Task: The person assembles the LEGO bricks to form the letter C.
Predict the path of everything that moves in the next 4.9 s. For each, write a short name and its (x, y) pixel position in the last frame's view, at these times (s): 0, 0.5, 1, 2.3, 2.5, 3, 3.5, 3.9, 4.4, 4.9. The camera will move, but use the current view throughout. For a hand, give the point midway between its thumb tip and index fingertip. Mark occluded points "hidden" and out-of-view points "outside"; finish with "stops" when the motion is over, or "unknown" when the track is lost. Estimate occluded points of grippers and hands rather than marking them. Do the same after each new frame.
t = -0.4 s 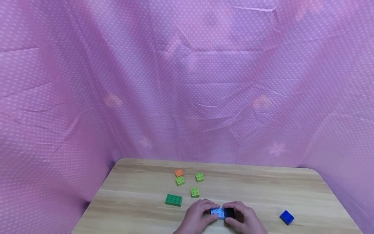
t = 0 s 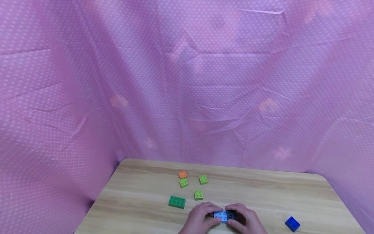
lime green square brick: (198, 195) (198, 195) (198, 195) (209, 203) (213, 209) (215, 212) stops
left hand: (220, 214) (220, 214) (218, 210) (208, 200) (213, 206) (216, 213) stops

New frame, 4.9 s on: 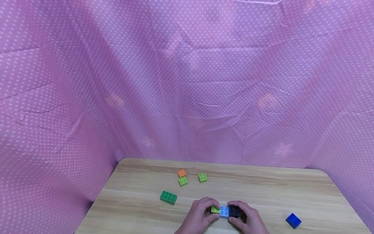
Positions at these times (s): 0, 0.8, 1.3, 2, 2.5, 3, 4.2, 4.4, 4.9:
lime green square brick: (183, 181) (183, 181) (183, 181) (183, 181) (189, 185) (209, 193) (217, 204) stops
left hand: (218, 211) (218, 208) (208, 194) (183, 182) (188, 185) (207, 194) (216, 204) stops

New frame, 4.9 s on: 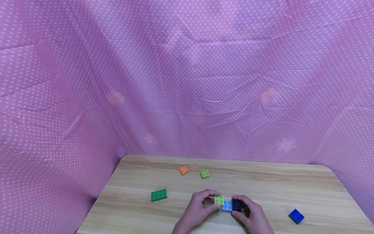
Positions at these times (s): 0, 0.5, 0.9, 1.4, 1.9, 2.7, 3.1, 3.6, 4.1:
lime green square brick: (205, 174) (205, 174) (205, 174) (205, 174) (205, 174) (204, 173) (204, 172) (213, 190) (218, 195)
left hand: (218, 199) (219, 200) (219, 201) (218, 199) (202, 179) (203, 172) (203, 173) (212, 188) (218, 193)

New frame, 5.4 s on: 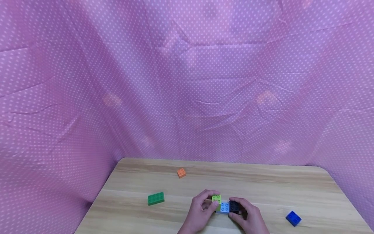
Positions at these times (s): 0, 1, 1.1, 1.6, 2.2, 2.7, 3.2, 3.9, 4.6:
orange square brick: (182, 172) (182, 172) (182, 172) (182, 172) (182, 172) (189, 183) (194, 183) (206, 188) (215, 197)
left hand: (216, 197) (217, 198) (216, 197) (195, 179) (185, 175) (190, 183) (192, 182) (205, 187) (214, 196)

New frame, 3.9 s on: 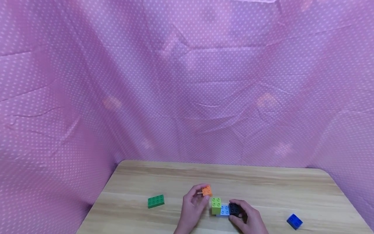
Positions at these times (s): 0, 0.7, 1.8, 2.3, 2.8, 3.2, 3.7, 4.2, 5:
orange square brick: (206, 191) (216, 201) stops
dark green 2x4 brick: (156, 201) (156, 201) (156, 201) (156, 201) (156, 201) (156, 201) (156, 201) (156, 201) (146, 202)
left hand: (206, 190) (215, 199) (216, 199) (216, 198) (216, 201) (210, 196) (168, 187) (143, 185) (144, 198)

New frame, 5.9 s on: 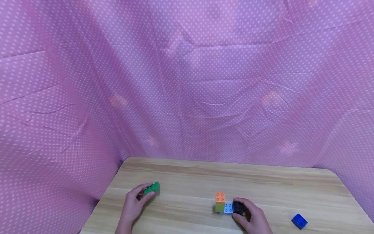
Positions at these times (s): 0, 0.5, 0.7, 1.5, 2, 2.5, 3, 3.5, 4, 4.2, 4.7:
dark green 2x4 brick: (152, 189) (161, 184) (167, 182) (206, 184) (224, 197) (227, 196) stops
left hand: (151, 188) (159, 184) (165, 182) (202, 184) (219, 195) (222, 195) (225, 194) stops

